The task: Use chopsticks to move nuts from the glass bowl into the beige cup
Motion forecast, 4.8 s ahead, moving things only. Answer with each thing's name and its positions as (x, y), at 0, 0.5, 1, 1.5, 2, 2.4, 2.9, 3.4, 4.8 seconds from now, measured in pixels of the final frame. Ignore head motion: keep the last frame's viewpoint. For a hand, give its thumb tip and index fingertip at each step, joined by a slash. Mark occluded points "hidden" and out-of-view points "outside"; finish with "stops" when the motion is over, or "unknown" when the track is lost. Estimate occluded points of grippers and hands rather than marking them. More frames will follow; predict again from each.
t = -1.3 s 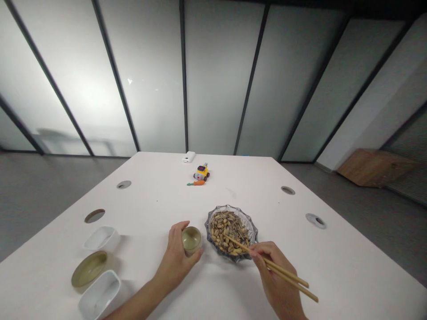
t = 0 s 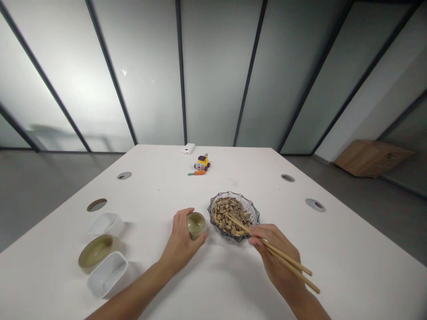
pair of wooden chopsticks: (268, 247) (261, 245) (269, 247) (275, 252) (275, 242) (279, 244) (269, 242) (273, 242) (270, 244)
left hand: (200, 231)/(194, 211) (200, 232)/(194, 212) (204, 238)/(199, 216) stops
right hand: (251, 238)/(248, 239) (247, 235)/(243, 239) (257, 233)/(250, 237) (262, 239)/(254, 240) (259, 226)/(256, 237) (262, 228)/(256, 234) (253, 231)/(248, 234) stops

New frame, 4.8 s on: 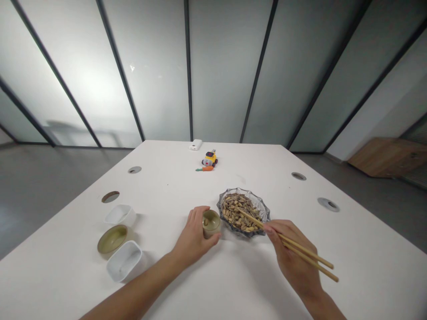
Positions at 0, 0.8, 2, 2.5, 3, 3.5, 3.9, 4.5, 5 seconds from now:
pair of wooden chopsticks: (283, 240) (280, 238) (281, 238) (271, 230) (282, 247) (279, 235) (279, 235) (279, 234) (282, 233)
right hand: (267, 226)/(261, 229) (265, 226)/(259, 225) (264, 226)/(258, 224) (260, 221)/(254, 222) (265, 232)/(257, 233) (264, 223)/(260, 224) (264, 223)/(258, 224) (264, 222)/(259, 223) (271, 221)/(264, 222)

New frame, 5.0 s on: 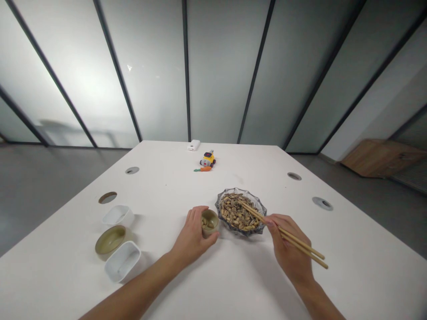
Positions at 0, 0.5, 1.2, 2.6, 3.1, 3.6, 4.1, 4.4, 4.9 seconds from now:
pair of wooden chopsticks: (279, 231) (275, 255) (277, 240) (273, 242) (282, 237) (281, 246) (272, 239) (280, 242) (269, 239)
right hand: (268, 219)/(261, 220) (259, 243)/(249, 245) (259, 227)/(254, 232) (257, 231)/(251, 233) (271, 225)/(261, 226) (267, 233)/(257, 231) (259, 228)/(252, 229) (269, 230)/(257, 233) (256, 229)/(250, 230)

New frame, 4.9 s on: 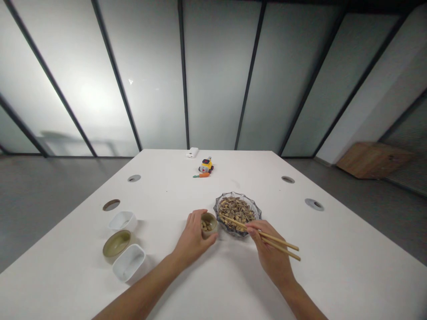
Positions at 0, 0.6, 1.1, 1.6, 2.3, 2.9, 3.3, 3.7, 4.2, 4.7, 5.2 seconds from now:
pair of wooden chopsticks: (260, 235) (265, 230) (266, 233) (268, 231) (265, 235) (265, 236) (269, 239) (259, 237) (261, 238) (271, 246) (261, 236)
right hand: (248, 226)/(244, 228) (256, 221)/(249, 225) (261, 223)/(252, 229) (260, 220)/(254, 225) (253, 225)/(249, 228) (255, 227)/(248, 227) (257, 228)/(250, 230) (248, 229)/(243, 232) (249, 229)/(244, 232) (257, 235)/(249, 235) (249, 228)/(245, 231)

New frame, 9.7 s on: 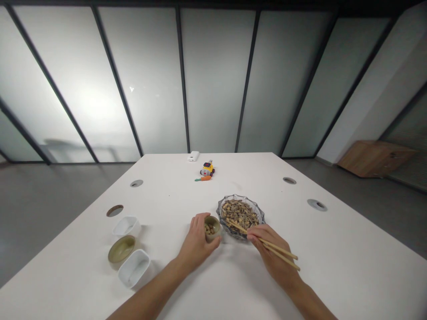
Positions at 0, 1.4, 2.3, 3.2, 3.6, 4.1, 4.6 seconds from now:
pair of wooden chopsticks: (263, 242) (266, 242) (286, 236) (268, 248) (273, 238) (264, 244) (261, 243)
right hand: (249, 234)/(244, 237) (252, 233)/(248, 238) (271, 224)/(265, 231) (258, 240)/(249, 242) (262, 228)/(255, 232) (250, 238)/(246, 239) (250, 238)/(245, 240)

